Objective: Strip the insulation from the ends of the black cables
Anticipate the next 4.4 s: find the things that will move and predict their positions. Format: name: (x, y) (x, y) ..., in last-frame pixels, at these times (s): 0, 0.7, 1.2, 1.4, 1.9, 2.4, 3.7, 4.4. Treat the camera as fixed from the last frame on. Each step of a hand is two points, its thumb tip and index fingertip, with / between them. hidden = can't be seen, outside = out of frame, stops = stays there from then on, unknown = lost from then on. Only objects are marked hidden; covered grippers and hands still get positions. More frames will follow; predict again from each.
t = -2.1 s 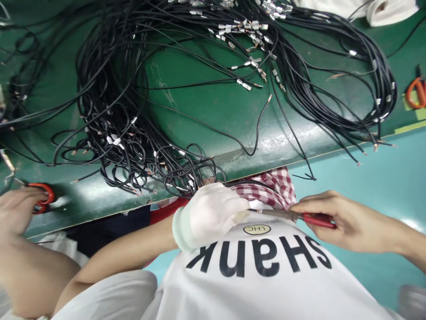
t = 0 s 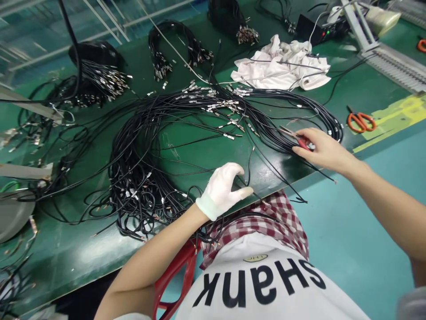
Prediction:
black cable: (240, 182) (244, 178) (235, 166) (228, 164) (221, 163) (221, 164) (224, 170) (216, 172)
black cable: (250, 164) (246, 165) (245, 162) (238, 163) (232, 160) (229, 164) (230, 171) (221, 172)
left hand: (249, 189)/(244, 176) (248, 191)/(245, 189) (235, 176)/(234, 187) (232, 177)/(233, 186) (224, 176)/(235, 182) (224, 177)/(235, 185) (227, 181)/(234, 188) (216, 174)/(226, 179)
right hand: (295, 152)/(294, 139) (243, 173)/(242, 172) (235, 176)/(240, 172) (226, 177)/(233, 173) (219, 164)/(221, 161) (216, 168)/(218, 166) (221, 154)/(226, 159) (218, 159)/(216, 166)

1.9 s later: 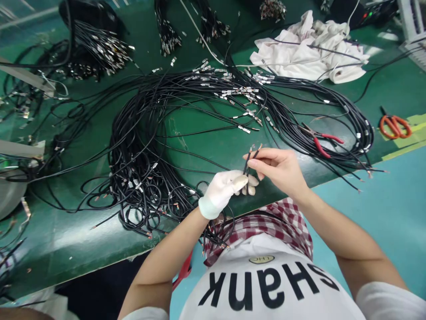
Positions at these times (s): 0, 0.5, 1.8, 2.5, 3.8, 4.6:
black cable: (247, 163) (245, 163) (249, 171) (239, 173) (271, 114) (291, 135)
black cable: (254, 158) (249, 162) (252, 171) (242, 172) (271, 114) (291, 135)
left hand: (249, 178)/(257, 185) (247, 179)/(257, 188) (251, 184)/(255, 191) (239, 175)/(248, 180) (247, 135)/(245, 137) (274, 161)/(268, 133)
right hand: (249, 165)/(247, 160) (242, 169)/(242, 166) (252, 152)/(254, 159) (247, 158)/(239, 165) (293, 94)/(289, 103) (335, 126)/(325, 121)

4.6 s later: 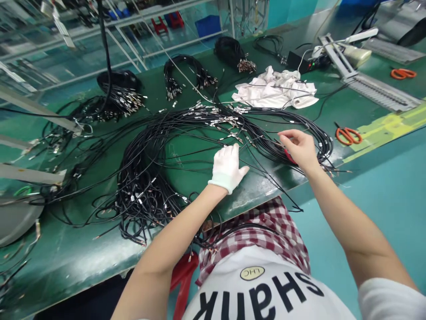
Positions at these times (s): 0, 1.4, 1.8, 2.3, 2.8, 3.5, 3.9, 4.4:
black cable: hidden (204, 196) (213, 193) (205, 193) (199, 195) (209, 184) (234, 191) (241, 191)
left hand: (248, 168)/(239, 147) (181, 193)/(185, 188) (203, 193)/(207, 187) (203, 192)/(207, 190) (193, 191)/(197, 198) (198, 183)/(205, 187) (231, 194)/(233, 204) (193, 211)/(196, 202)
right hand: (282, 137)/(279, 135) (230, 199)/(224, 187) (222, 200)/(219, 197) (208, 196)/(206, 196) (205, 198)/(201, 194) (212, 202)/(208, 188) (239, 189)/(236, 188) (248, 187)/(246, 186)

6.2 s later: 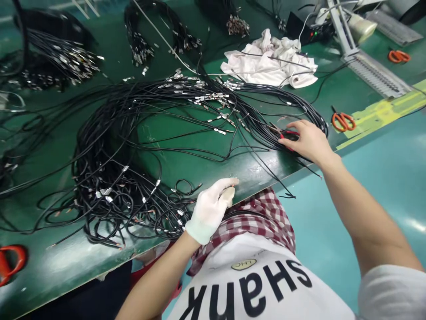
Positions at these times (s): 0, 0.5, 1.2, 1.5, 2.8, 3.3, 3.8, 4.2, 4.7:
red-handled pliers: (286, 134) (297, 131) (268, 202) (268, 204) hidden hidden (280, 217) (266, 220) (253, 209)
black cable: (230, 187) (226, 195) (233, 208) (235, 210) (240, 241) (240, 257) (216, 226) (226, 228) (234, 225)
left hand: (231, 189)/(236, 184) (230, 192)/(235, 197) (232, 205)/(234, 220) (232, 208)/(231, 222) (237, 240)/(238, 252) (236, 255)/(237, 266) (212, 227)/(207, 247) (221, 229)/(220, 245) (231, 226)/(231, 238)
right hand: (280, 140)/(286, 128) (294, 132)/(289, 127) (268, 205)/(262, 200) (268, 207)/(262, 202) unknown

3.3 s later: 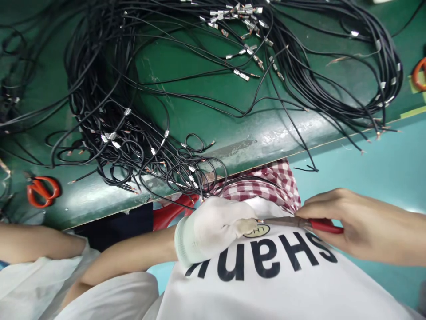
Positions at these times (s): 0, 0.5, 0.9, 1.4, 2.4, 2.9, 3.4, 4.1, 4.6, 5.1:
red-handled pliers: hidden (310, 189) (291, 189) (282, 175) (346, 133) (339, 111) (366, 85) (347, 83) stops
black cable: (257, 221) (232, 188) (245, 191) (256, 190) (260, 161) (263, 137) (279, 113) (290, 67) (277, 98) (250, 102)
left hand: (254, 220)/(252, 229) (228, 188)/(221, 207) (238, 191)/(236, 207) (251, 190)/(249, 202) (205, 173)/(204, 181) (202, 161)/(205, 144) (271, 123)/(267, 129) (283, 82)/(279, 92) (258, 132)/(260, 135) (241, 118)/(243, 116)

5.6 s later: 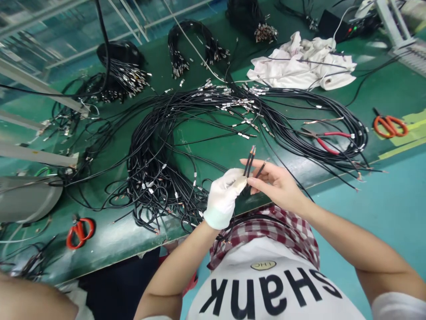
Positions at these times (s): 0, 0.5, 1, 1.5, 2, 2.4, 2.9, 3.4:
black cable: (249, 164) (251, 165) (253, 167) (253, 165) (252, 166) (253, 166) (254, 166) (287, 148)
left hand: (249, 180)/(251, 178) (250, 180)/(252, 178) (249, 180)/(250, 179) (252, 179)/(254, 186) (249, 179)/(250, 178) (251, 181)/(254, 180) (253, 180)/(256, 188) (250, 176)/(251, 174)
right hand: (250, 181)/(243, 160) (255, 176)/(248, 170) (254, 172)/(254, 170) (253, 173)/(251, 168) (253, 172)/(247, 171) (250, 174)/(245, 173) (249, 173)/(249, 177) (301, 134)/(300, 131)

